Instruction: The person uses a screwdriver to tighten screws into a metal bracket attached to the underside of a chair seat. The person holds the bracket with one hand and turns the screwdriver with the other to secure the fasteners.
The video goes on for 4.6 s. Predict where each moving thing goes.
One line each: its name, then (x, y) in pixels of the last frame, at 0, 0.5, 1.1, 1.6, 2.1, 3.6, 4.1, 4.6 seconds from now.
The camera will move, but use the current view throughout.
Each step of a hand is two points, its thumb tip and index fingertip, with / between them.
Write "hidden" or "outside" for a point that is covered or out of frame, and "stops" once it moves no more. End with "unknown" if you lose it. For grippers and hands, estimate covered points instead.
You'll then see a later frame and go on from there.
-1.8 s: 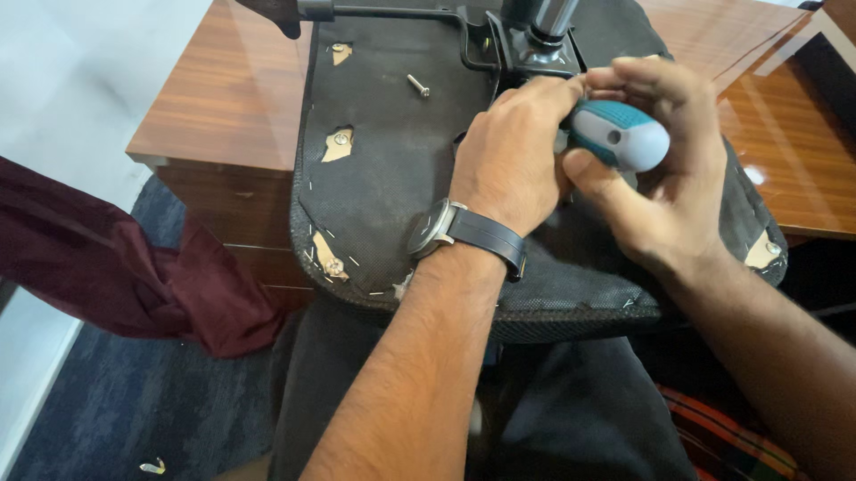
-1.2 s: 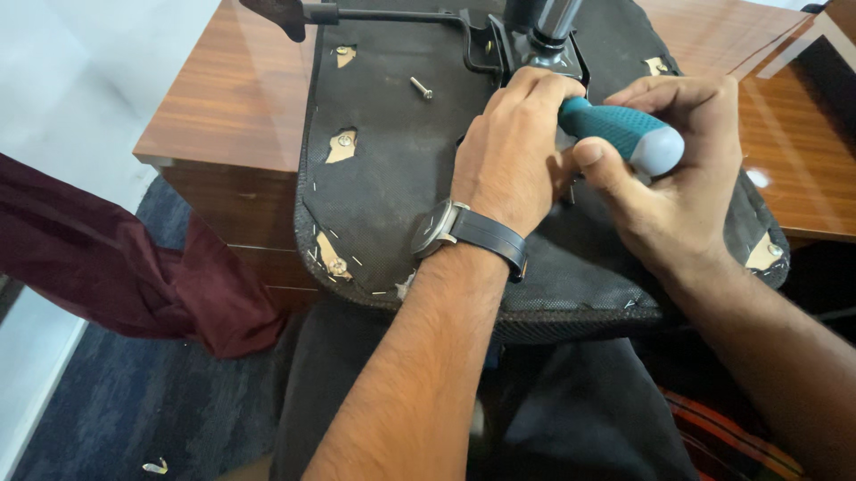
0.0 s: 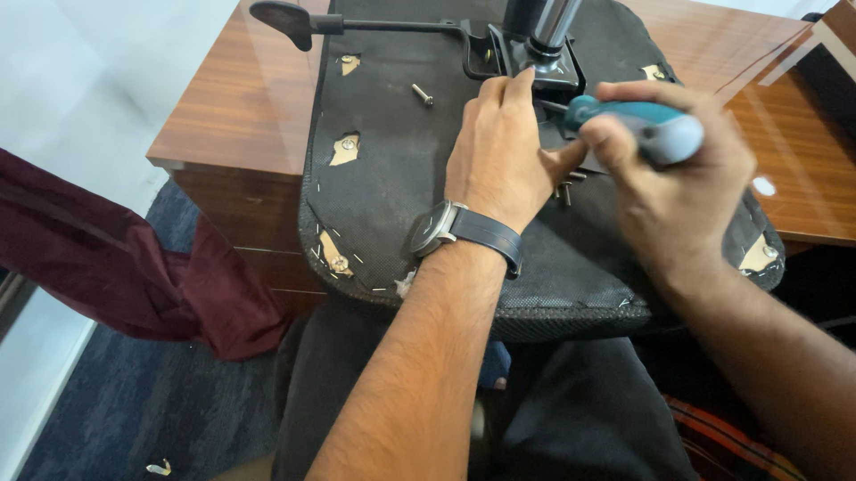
teal and grey screwdriver: (621, 124) (682, 121) (700, 144) (645, 80) (633, 85) (643, 79) (618, 68) (609, 66)
left hand: (580, 143)/(525, 68) (523, 129)/(524, 85) (485, 160)/(483, 144) (489, 151)/(479, 148) (493, 155)/(486, 150) (492, 145)/(486, 143) (496, 153)/(489, 144) (498, 151)/(484, 150)
right hand: (590, 124)/(619, 99) (649, 106)/(705, 82) (735, 113)/(737, 106) (640, 98)/(673, 47) (585, 123)/(642, 48) (541, 132)/(537, 75) (533, 131)/(516, 103) (532, 134)/(510, 111)

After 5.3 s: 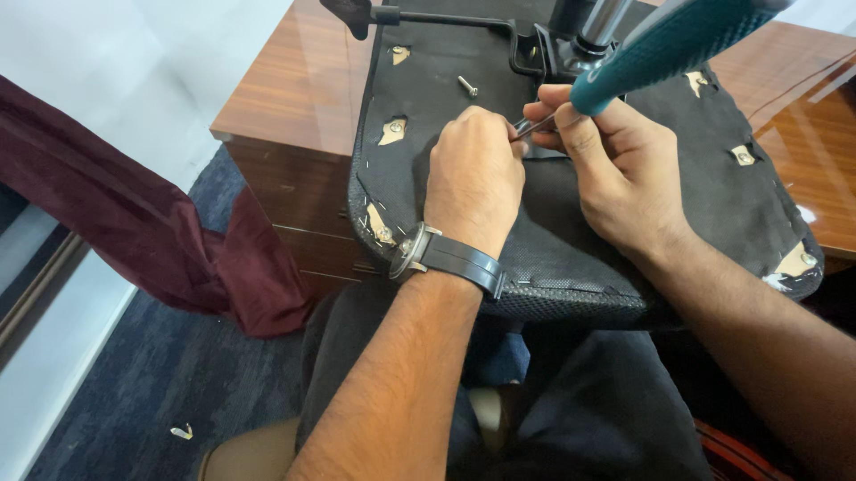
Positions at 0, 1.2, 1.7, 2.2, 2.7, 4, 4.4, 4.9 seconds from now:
teal and grey screwdriver: (639, 59) (634, 115) (604, 173) (637, 65) (594, 64) (600, 67) (615, 67) (580, 85)
right hand: (567, 119)/(545, 94) (536, 140)/(522, 126) (522, 160)/(509, 137) (546, 121)/(535, 107) (541, 117)/(528, 106) (540, 127)/(531, 115) (534, 129)/(532, 111) (523, 144)/(525, 128)

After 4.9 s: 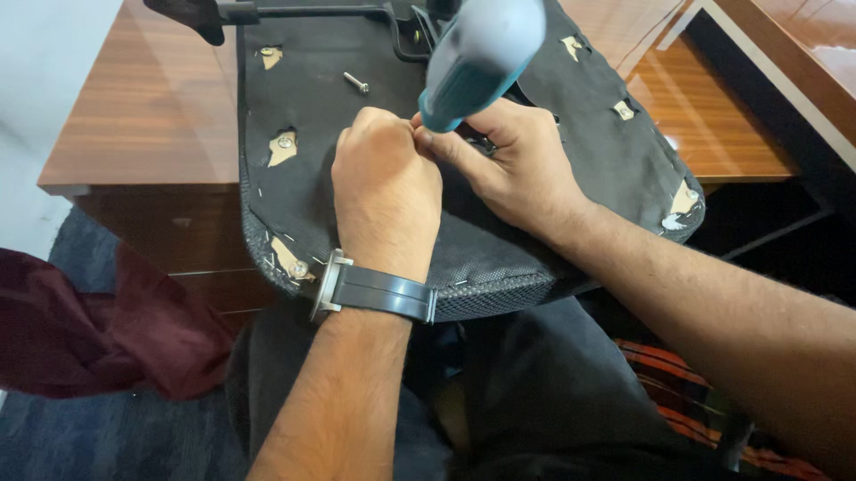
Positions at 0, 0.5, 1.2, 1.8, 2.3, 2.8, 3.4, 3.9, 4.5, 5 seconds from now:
teal and grey screwdriver: (471, 69) (504, 44) (543, 49) (524, 42) (521, 69) (518, 47) (535, 33) (526, 20) (511, 34) (551, 49)
left hand: (421, 137)/(413, 138) (427, 131)/(409, 136) (428, 134)/(416, 132) (440, 130)/(427, 136) (438, 134)/(423, 136) (434, 134)/(424, 135) (431, 134)/(418, 138) (442, 133)/(421, 143) (444, 118)/(433, 125) (452, 123)/(437, 120)
right hand: (426, 140)/(424, 121) (449, 106)/(433, 100) (457, 108)/(443, 106) (468, 100)/(460, 93) (450, 126)/(438, 118) (456, 110)/(441, 101) (457, 102)/(448, 105) (455, 109)/(442, 96) (466, 103)/(467, 94) (467, 108)/(450, 96)

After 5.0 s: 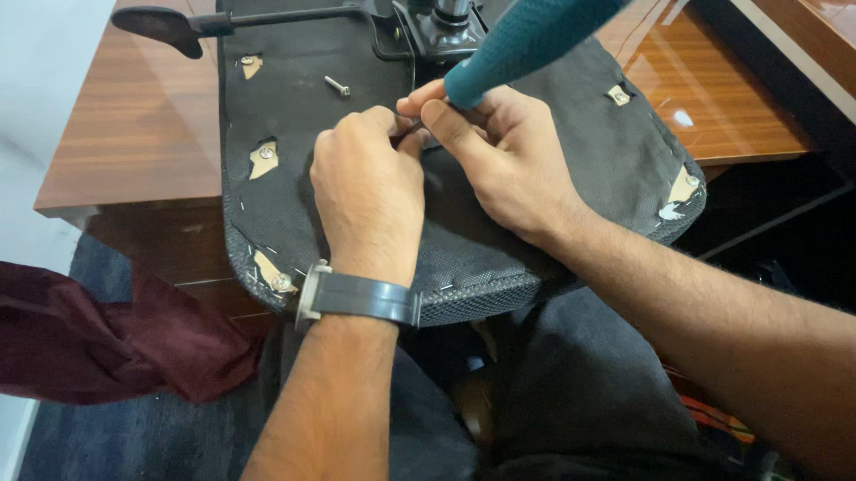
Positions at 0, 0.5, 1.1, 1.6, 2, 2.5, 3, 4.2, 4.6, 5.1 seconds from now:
teal and grey screwdriver: (515, 47) (515, 32) (581, 110) (560, 109) (543, 100) (539, 93) (527, 106) (535, 111) (528, 105) (519, 111)
left hand: (422, 130)/(406, 128) (408, 128)/(398, 123) (443, 112)/(426, 103) (459, 83)/(458, 87) (478, 100)/(453, 106) (473, 87)/(456, 88) (462, 103)/(458, 91) (463, 101)/(464, 86) (471, 103)/(471, 64) (462, 105)/(465, 69)
right hand: (431, 116)/(414, 104) (444, 97)/(429, 88) (537, 117)/(536, 84) (501, 127)/(526, 80) (539, 106)/(547, 66) (542, 116)/(577, 82) (527, 129)/(552, 84) (513, 106)/(549, 79) (524, 129)/(546, 83) (510, 143)/(526, 89)

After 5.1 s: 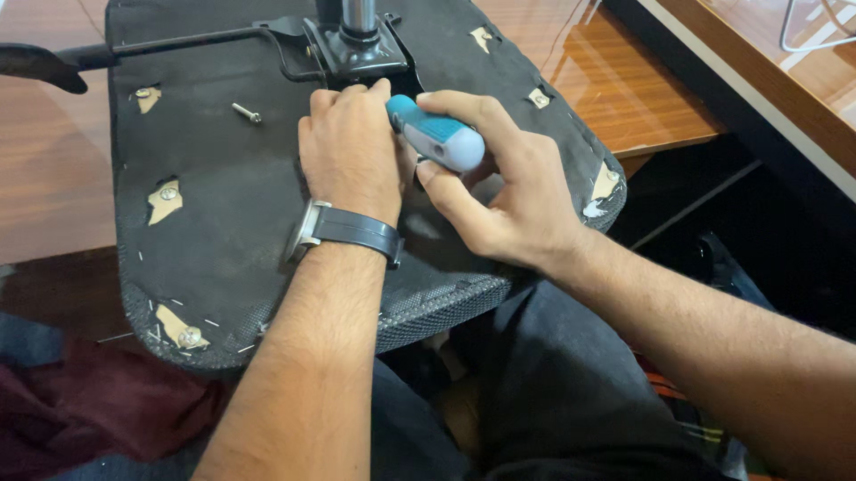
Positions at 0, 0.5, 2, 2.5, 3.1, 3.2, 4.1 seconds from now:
teal and grey screwdriver: (432, 132) (434, 133) (444, 126) (448, 116) (438, 125) (438, 128) (448, 142)
left hand: (390, 126)/(389, 90) (396, 135)/(391, 106) (395, 127)/(396, 118) (394, 117)/(399, 96) (396, 127)/(400, 86) (401, 126)/(403, 100) (410, 132)/(400, 96)
right hand: (428, 164)/(436, 110) (429, 167)/(438, 108) (400, 143)/(445, 78) (403, 131)/(447, 66) (419, 157)/(438, 103) (415, 153)/(444, 102) (409, 177)/(458, 106)

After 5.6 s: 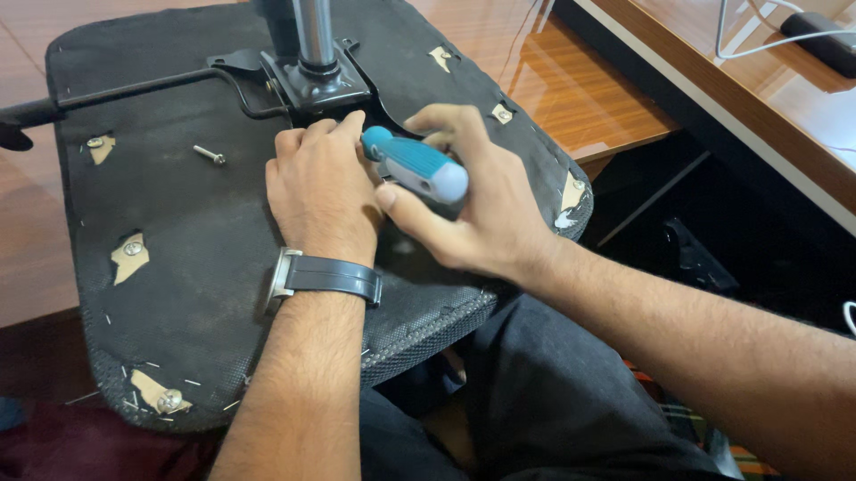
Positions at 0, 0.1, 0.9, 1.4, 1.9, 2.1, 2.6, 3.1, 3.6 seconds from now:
teal and grey screwdriver: (411, 162) (406, 156) (421, 151) (417, 158) (407, 166) (417, 165) (430, 152) (421, 156) (409, 164)
left hand: (361, 155)/(358, 116) (362, 155)/(356, 111) (375, 147)/(360, 113) (372, 156)/(364, 115) (364, 158)/(360, 116) (369, 154)/(361, 112) (378, 149)/(367, 112) (374, 151)/(370, 109) (372, 164)/(354, 108)
right hand: (385, 195)/(420, 119) (394, 192)/(415, 132) (399, 167)/(436, 121) (396, 184)/(421, 123) (388, 194)/(409, 131) (395, 195)/(431, 135) (403, 164)/(454, 130) (396, 181)/(453, 135) (381, 186)/(415, 136)

